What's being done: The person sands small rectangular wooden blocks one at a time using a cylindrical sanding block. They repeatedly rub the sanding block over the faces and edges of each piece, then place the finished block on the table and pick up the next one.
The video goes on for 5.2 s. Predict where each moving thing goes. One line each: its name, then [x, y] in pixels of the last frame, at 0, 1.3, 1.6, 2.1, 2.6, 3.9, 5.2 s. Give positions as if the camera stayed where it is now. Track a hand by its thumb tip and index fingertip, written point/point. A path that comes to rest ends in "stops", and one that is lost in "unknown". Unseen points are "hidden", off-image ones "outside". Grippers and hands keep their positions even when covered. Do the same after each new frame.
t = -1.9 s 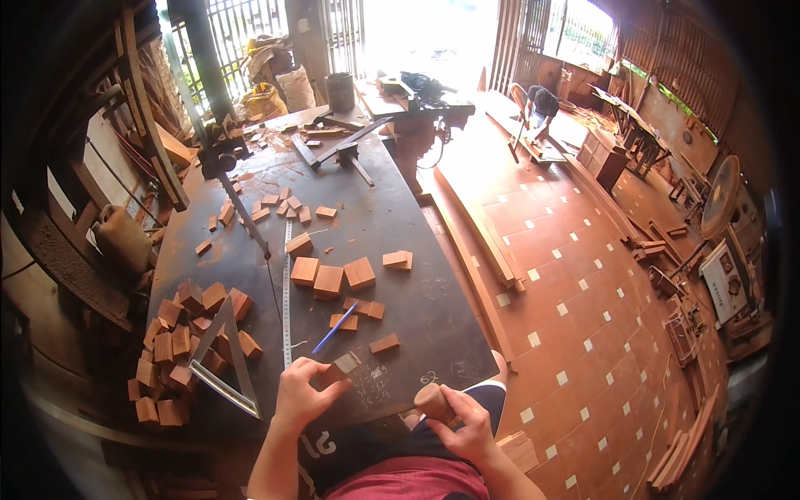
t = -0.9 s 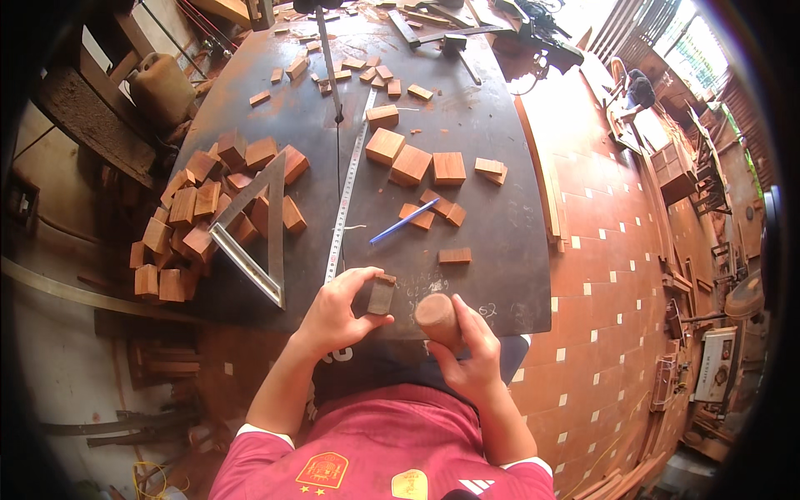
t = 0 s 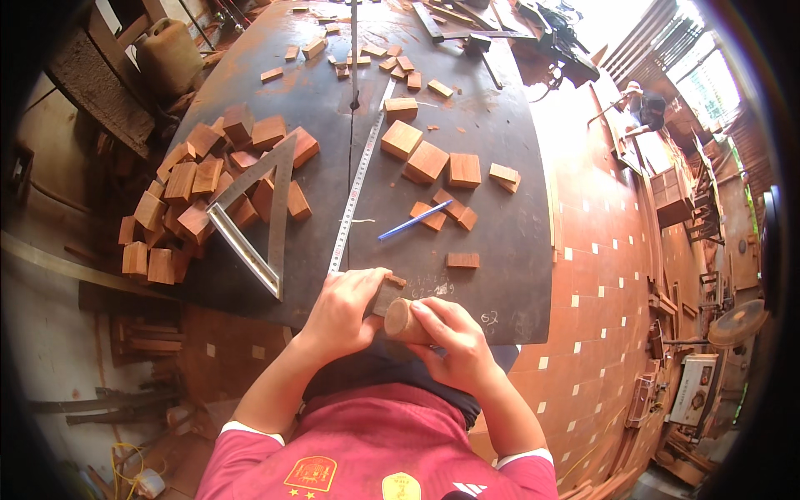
cylindrical sanding block: [406, 321] [406, 314] [402, 313] [402, 302] [394, 320] [415, 303] [481, 299]
left hand: [378, 315]/[386, 272] [389, 321]/[388, 273] [388, 322]/[385, 275] [375, 315]/[385, 274] [368, 310]/[384, 273] [386, 317]/[398, 274] [407, 313]/[392, 268]
right hand: [413, 344]/[410, 304] [414, 337]/[412, 297] [409, 340]/[410, 296] [409, 326]/[411, 283] [396, 342]/[402, 297] [424, 330]/[424, 284] [469, 322]/[495, 278]

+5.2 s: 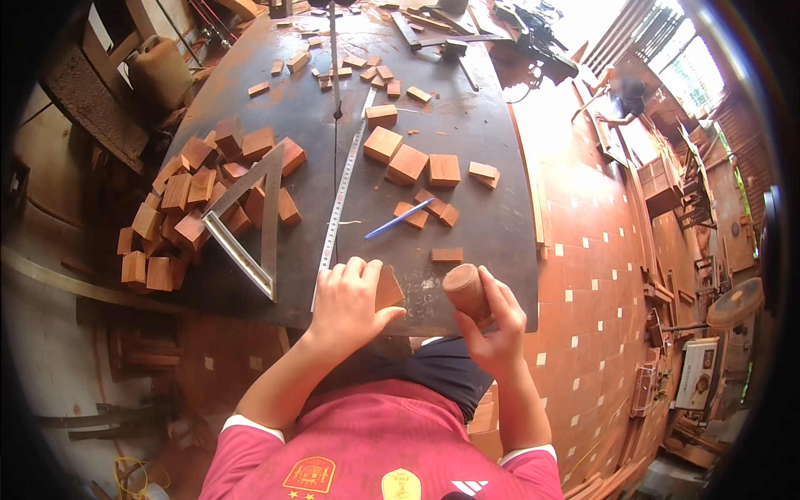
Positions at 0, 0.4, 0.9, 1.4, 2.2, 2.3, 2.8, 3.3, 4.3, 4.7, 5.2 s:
cylindrical sanding block: [466, 290] [430, 298] [404, 321] [417, 300] [417, 302] [393, 328] [398, 322] [397, 325] [413, 306] [455, 312] [426, 295]
left hand: [397, 310]/[379, 267] [388, 324]/[378, 266] [383, 324]/[380, 272] [383, 324]/[381, 274] [379, 323]/[381, 276] [379, 322]/[381, 275] [379, 321]/[379, 274] [381, 321]/[381, 273] [384, 327]/[382, 274] [382, 326]/[382, 273] [381, 319]/[379, 276]
right hand: [456, 314]/[478, 269] [426, 322]/[441, 274] [404, 346]/[410, 301] [416, 326]/[425, 279] [415, 326]/[428, 282] [399, 347]/[405, 305] [402, 345]/[408, 303] [399, 347]/[407, 305] [410, 329]/[427, 286] [480, 305]/[441, 294] [414, 321]/[437, 277]

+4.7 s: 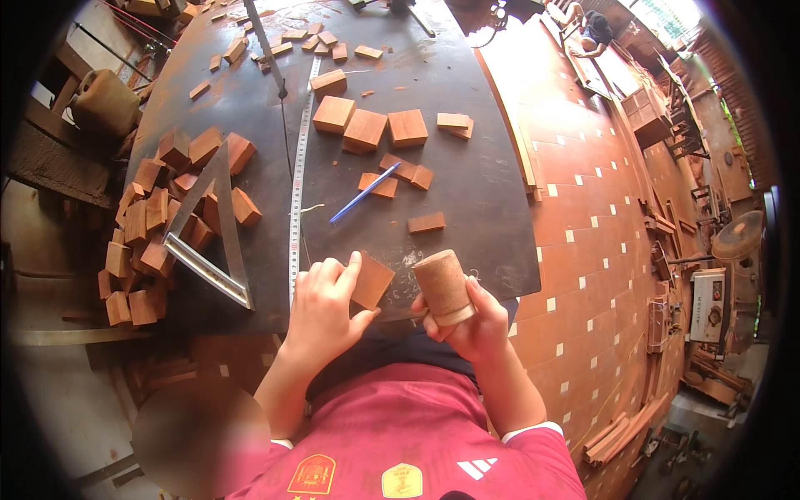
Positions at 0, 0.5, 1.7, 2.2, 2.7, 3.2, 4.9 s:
cylindrical sanding block: [444, 287] [408, 274] [384, 273] [382, 273] [397, 288] [384, 284] [402, 289]
right hand: [471, 276]/[425, 270] [400, 304]/[417, 251] [374, 301]/[397, 238] [372, 294]/[405, 231] [384, 309]/[413, 251] [375, 309]/[399, 250] [389, 310]/[419, 253]

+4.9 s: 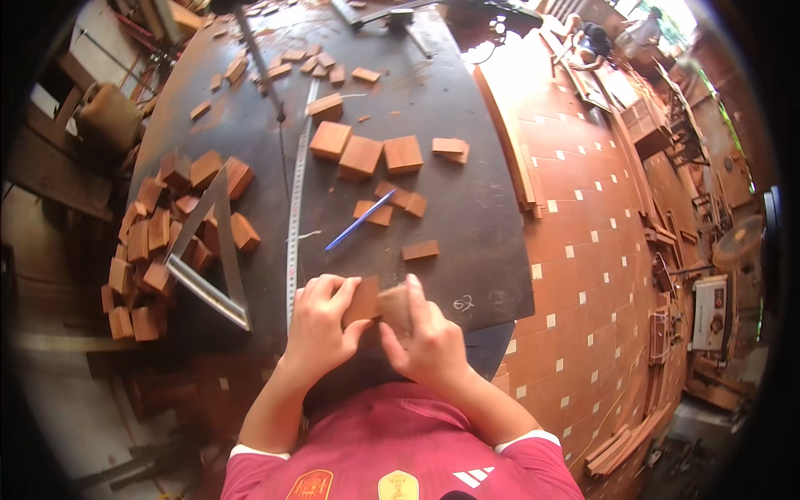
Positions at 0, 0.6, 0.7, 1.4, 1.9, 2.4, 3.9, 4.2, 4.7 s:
cylindrical sanding block: [396, 309] [396, 295] [392, 290] [402, 312] [392, 293] [466, 291] [355, 295] [356, 298] [368, 315]
rectangular wooden block: [361, 300] [365, 295] [363, 294] [367, 294] [366, 291] [370, 277] [338, 297] [339, 297] [354, 294]
left hand: [363, 323]/[356, 282] [368, 317]/[359, 275] [367, 318]/[358, 276] [369, 318]/[361, 275] [369, 315]/[359, 273] [379, 300]/[358, 258] [336, 304]/[338, 284] [343, 306]/[337, 287] [365, 310]/[348, 302]
right hand: [384, 329]/[412, 274] [388, 314]/[410, 258] [384, 307]/[406, 252] [390, 324]/[413, 270] [381, 311]/[406, 257] [444, 305]/[481, 256] [368, 320]/[351, 272] [367, 323]/[356, 276] [366, 332]/[371, 277]

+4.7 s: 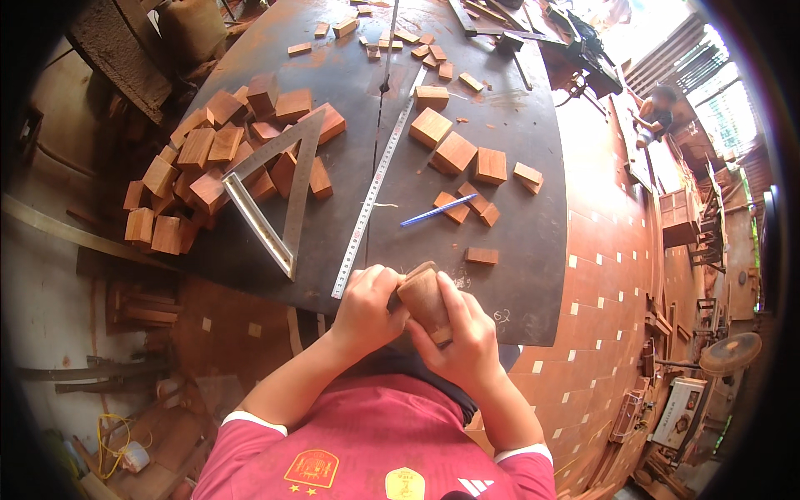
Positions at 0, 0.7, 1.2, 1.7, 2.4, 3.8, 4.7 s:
rectangular wooden block: [408, 280] [400, 291] [418, 280] [418, 282] [413, 283] [408, 288] [400, 297]
right hand: [414, 319]/[444, 269] [410, 315]/[441, 265] [415, 326]/[452, 279] [414, 325]/[452, 282] [411, 318]/[449, 277] [412, 314]/[448, 272] [412, 310]/[448, 269]

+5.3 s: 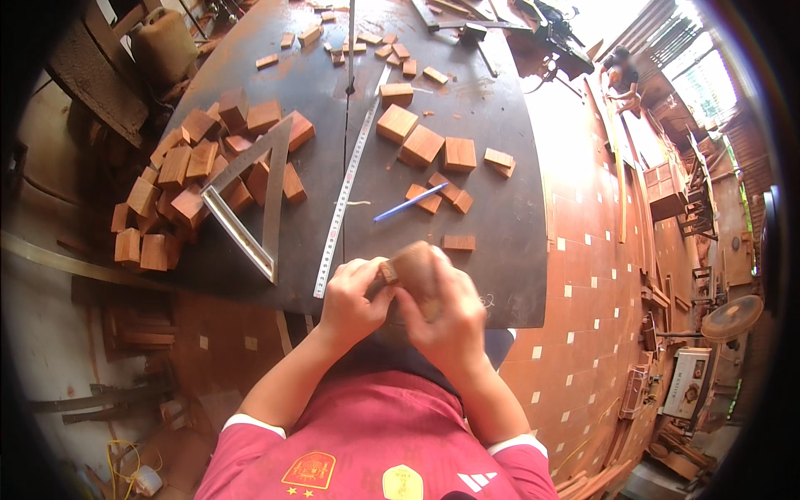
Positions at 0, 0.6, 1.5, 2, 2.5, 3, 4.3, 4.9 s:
cylindrical sanding block: [418, 275] [500, 350] [476, 349] [485, 343] [471, 335] [480, 336] [423, 310] [435, 269]
rectangular wooden block: [384, 275] [378, 177] [409, 126] [416, 113] stops
rectangular wooden block: [175, 165] [175, 165] [175, 165] [175, 165] [177, 166] [169, 167] [406, 278] [404, 283]
left hand: [388, 284]/[383, 260] [381, 177]/[370, 164] [401, 149]/[385, 110] [399, 125]/[387, 101] [181, 166]/[165, 149] [177, 180]/[162, 147] [408, 307]/[405, 250] [414, 313]/[409, 254]
right hand: [406, 294]/[440, 248] [484, 356]/[515, 332] [460, 357]/[490, 328] [470, 351]/[497, 323] [459, 344]/[484, 312] [464, 346]/[493, 315] [417, 332]/[438, 286] [435, 302]/[441, 255]

